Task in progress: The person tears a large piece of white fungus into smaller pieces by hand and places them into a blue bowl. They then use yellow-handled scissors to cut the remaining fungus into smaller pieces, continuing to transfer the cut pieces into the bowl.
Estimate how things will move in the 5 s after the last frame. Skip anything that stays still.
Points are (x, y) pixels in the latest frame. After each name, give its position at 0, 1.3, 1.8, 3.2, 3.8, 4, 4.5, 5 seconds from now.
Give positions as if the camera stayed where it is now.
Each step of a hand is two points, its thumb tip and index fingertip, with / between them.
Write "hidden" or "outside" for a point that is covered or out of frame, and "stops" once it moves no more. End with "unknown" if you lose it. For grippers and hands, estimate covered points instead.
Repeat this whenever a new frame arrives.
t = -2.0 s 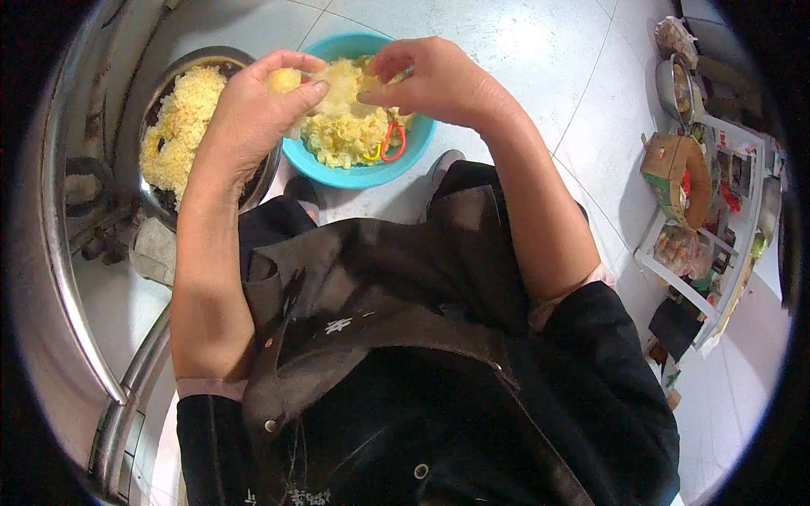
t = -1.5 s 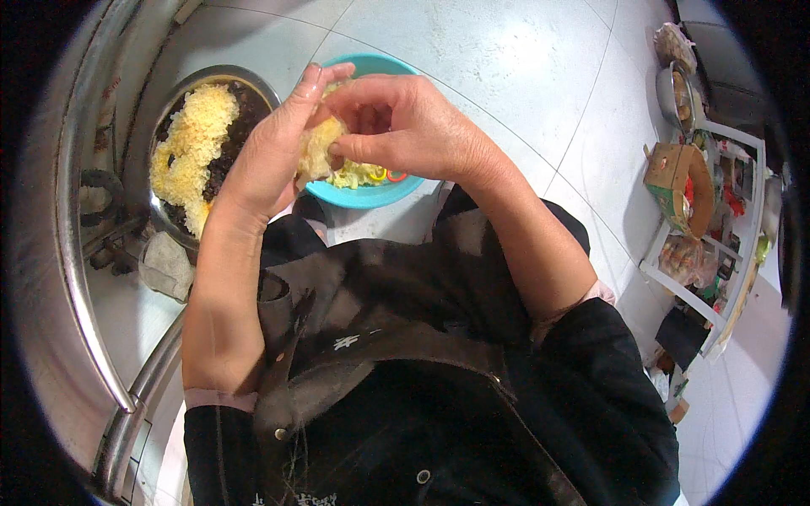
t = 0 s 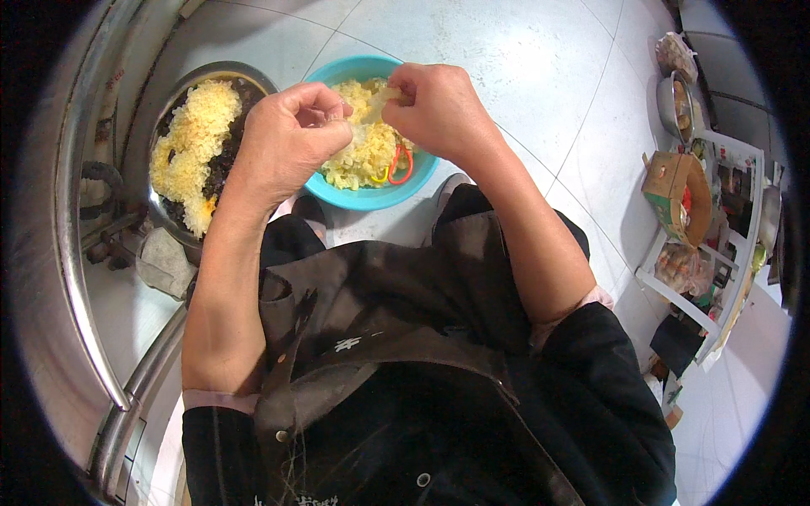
large white fungus head with orange core: (199, 211) (205, 218) (217, 221) (206, 208) (192, 188) (176, 195) (152, 191) (150, 183)
scissors with yellow and red handles: (392, 166) (392, 166) (382, 172) (397, 163) (415, 151) (389, 144) (324, 143) (292, 150)
left hand: (343, 125)/(343, 118) (194, 200)/(183, 194) (211, 203)/(208, 206) (199, 212)/(180, 195) (171, 207)/(181, 192) (161, 216)/(168, 200) (135, 223)/(143, 197) (132, 214)/(137, 188)
right hand: (387, 108)/(395, 97) (401, 166)/(394, 158) (397, 172)/(389, 162) (396, 166)/(408, 158) (429, 165)/(411, 136) (403, 172)/(394, 131) (321, 177)/(317, 139) (285, 189)/(282, 155)

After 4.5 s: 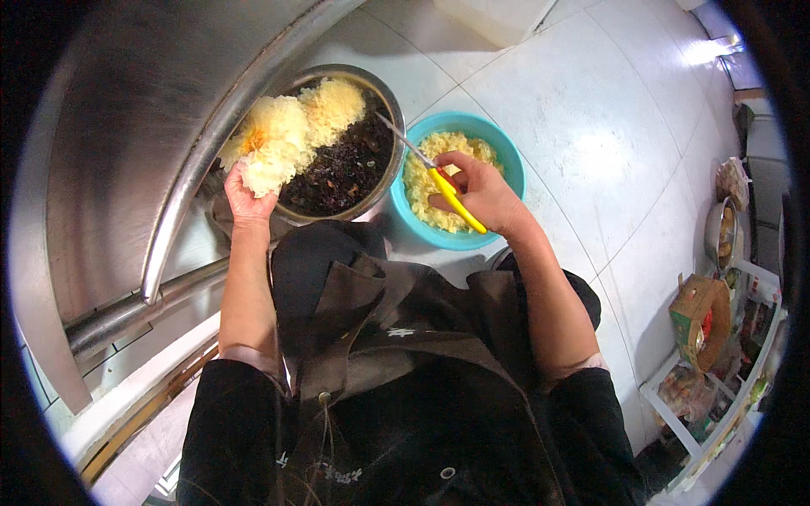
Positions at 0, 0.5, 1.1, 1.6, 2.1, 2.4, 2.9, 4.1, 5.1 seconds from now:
large white fungus head with orange core: (270, 143) (277, 135) (291, 132) (300, 135) (299, 136) (304, 137) (314, 140) (320, 154) (339, 170)
scissors with yellow and red handles: (437, 176) (412, 171) (386, 177) (383, 169) (387, 167) (385, 171) (383, 174) (404, 173) (410, 179)
left hand: (240, 160)/(257, 143) (246, 150)/(259, 133) (274, 146)/(282, 135) (286, 147)/(292, 136) (290, 151)/(290, 135) (291, 146)/(298, 136) (301, 150)/(308, 139) (308, 161)/(304, 137) (324, 173)/(322, 136)
right hand: (434, 200)/(439, 170) (406, 196)/(409, 170) (367, 185)/(372, 177) (366, 168)/(380, 191) (370, 166)/(386, 192) (364, 180)/(376, 182) (360, 190)/(374, 178) (385, 191)/(393, 181) (403, 203)/(406, 178)

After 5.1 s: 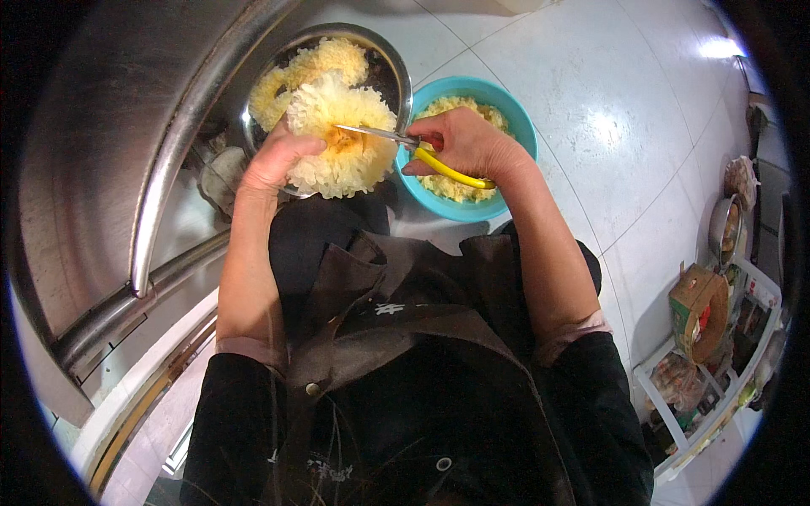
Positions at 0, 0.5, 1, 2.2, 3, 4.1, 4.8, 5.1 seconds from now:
large white fungus head with orange core: (339, 138) (338, 140) (339, 120) (316, 106) (330, 116) (341, 134) (339, 134) (344, 141)
scissors with yellow and red handles: (419, 149) (415, 153) (404, 140) (403, 143) (402, 144) (418, 145) (424, 147) (423, 151)
left hand: (322, 143)/(320, 101) (322, 132)/(308, 101) (321, 128)/(307, 94) (300, 115)/(306, 102) (308, 127)/(317, 112) (313, 137)/(323, 126) (309, 124)/(324, 119) (318, 131)/(327, 124)
right hand: (411, 175)/(414, 147) (409, 169)/(411, 149) (386, 162)/(395, 154) (377, 158)/(395, 158) (378, 157)/(395, 161) (400, 163)/(416, 156) (406, 166)/(422, 156) (411, 165)/(425, 152)

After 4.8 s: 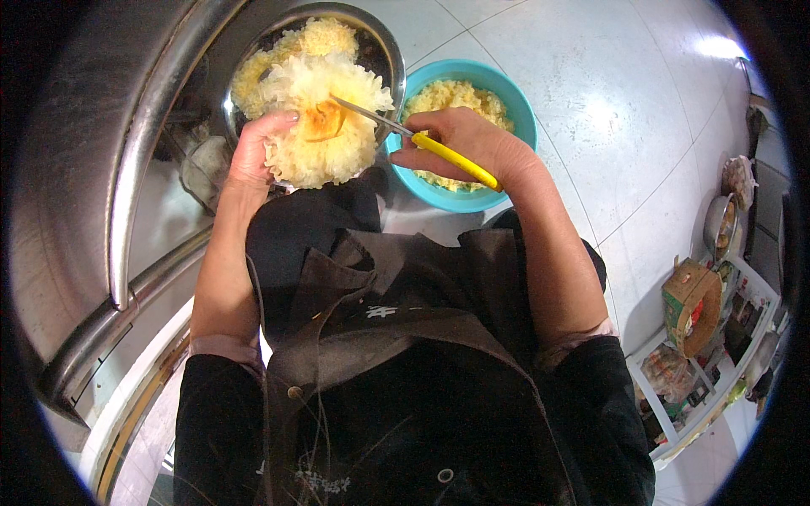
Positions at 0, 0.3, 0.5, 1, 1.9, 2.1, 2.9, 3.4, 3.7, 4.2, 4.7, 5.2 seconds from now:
large white fungus head with orange core: (324, 123) (329, 130) (334, 131) (339, 139) (341, 145) (342, 146) (346, 152) (356, 113) (347, 108) (328, 86) (315, 88) (314, 96)
scissors with yellow and red handles: (418, 138) (417, 141) (416, 142) (415, 144) (423, 145) (422, 145) (413, 154) (404, 136) (396, 140) (387, 137) (390, 132) (398, 131)
left hand: (290, 112)/(307, 106) (300, 120)/(311, 112) (309, 125)/(320, 115) (318, 99)/(325, 105) (325, 108)/(336, 109) (331, 107)/(343, 110) (336, 95)/(354, 109) (312, 109)/(332, 98) (318, 112)/(330, 100) (277, 86)/(302, 77) (293, 102)/(302, 82) (287, 110)/(302, 93)
right hand: (398, 159)/(415, 147) (403, 158)/(419, 142) (403, 162)/(417, 143) (409, 170)/(421, 146) (425, 164)/(424, 139) (431, 152)/(421, 137) (411, 163)/(417, 149) (381, 145)/(403, 142) (374, 154)/(396, 153) (366, 157)/(389, 149) (372, 149)/(385, 141) (373, 142)/(386, 141)

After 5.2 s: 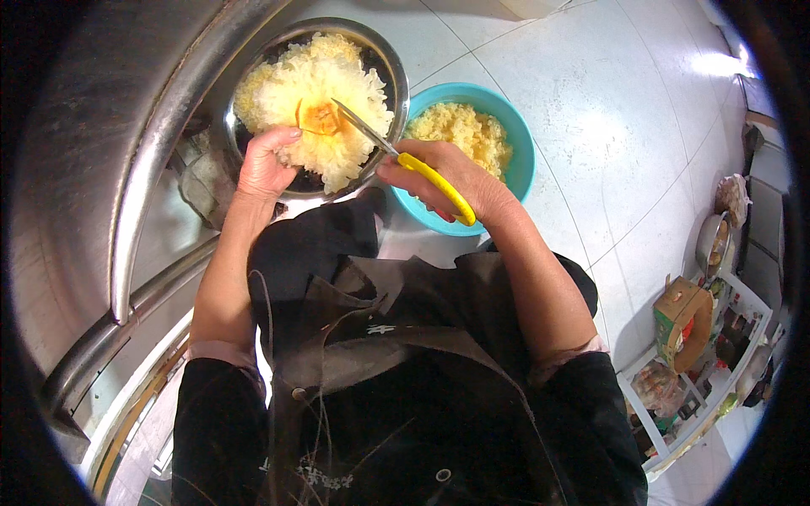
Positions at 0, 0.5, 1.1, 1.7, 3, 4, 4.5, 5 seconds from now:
large white fungus head with orange core: (319, 116) (322, 129) (329, 141) (335, 148) (336, 148) (316, 123) (321, 115) (327, 118)
scissors with yellow and red handles: (402, 159) (401, 160) (406, 164) (417, 170) (420, 165) (407, 153) (406, 148) (417, 155)
left hand: (292, 130)/(307, 112) (288, 139)/(308, 122) (292, 145)/(309, 130) (302, 152)/(318, 134) (306, 136)/(319, 125) (277, 123)/(295, 112) (280, 115)/(302, 96) (283, 124)/(313, 95)
right hand: (378, 171)/(390, 168) (380, 178)/(392, 176) (387, 182)/(405, 176) (400, 191)/(416, 175) (417, 185)/(424, 158) (432, 172)/(424, 146) (434, 166)/(428, 143) (435, 167)/(427, 151)

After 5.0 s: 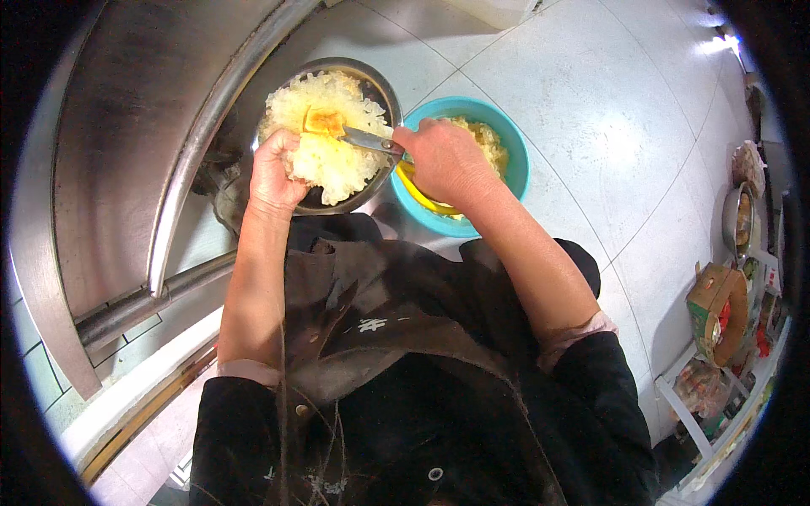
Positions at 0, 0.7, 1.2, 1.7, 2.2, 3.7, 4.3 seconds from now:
large white fungus head with orange core: (327, 132) (327, 116) (335, 113) (340, 113) (334, 110) (335, 105) (345, 111)
scissors with yellow and red handles: (399, 152) (409, 138) (411, 134) (401, 134) (403, 129) (418, 121) (409, 125)
left hand: (292, 137)/(315, 116) (294, 124)/(312, 99) (300, 122)/(319, 100) (308, 117)/(326, 96) (299, 112)/(317, 93) (299, 114)/(319, 92) (312, 116)/(332, 97)
right hand: (414, 159)/(408, 148) (410, 154)/(419, 129) (414, 149)/(421, 125) (409, 144)/(408, 127) (419, 137)/(415, 125) (425, 135)/(431, 117) (421, 134)/(419, 119)

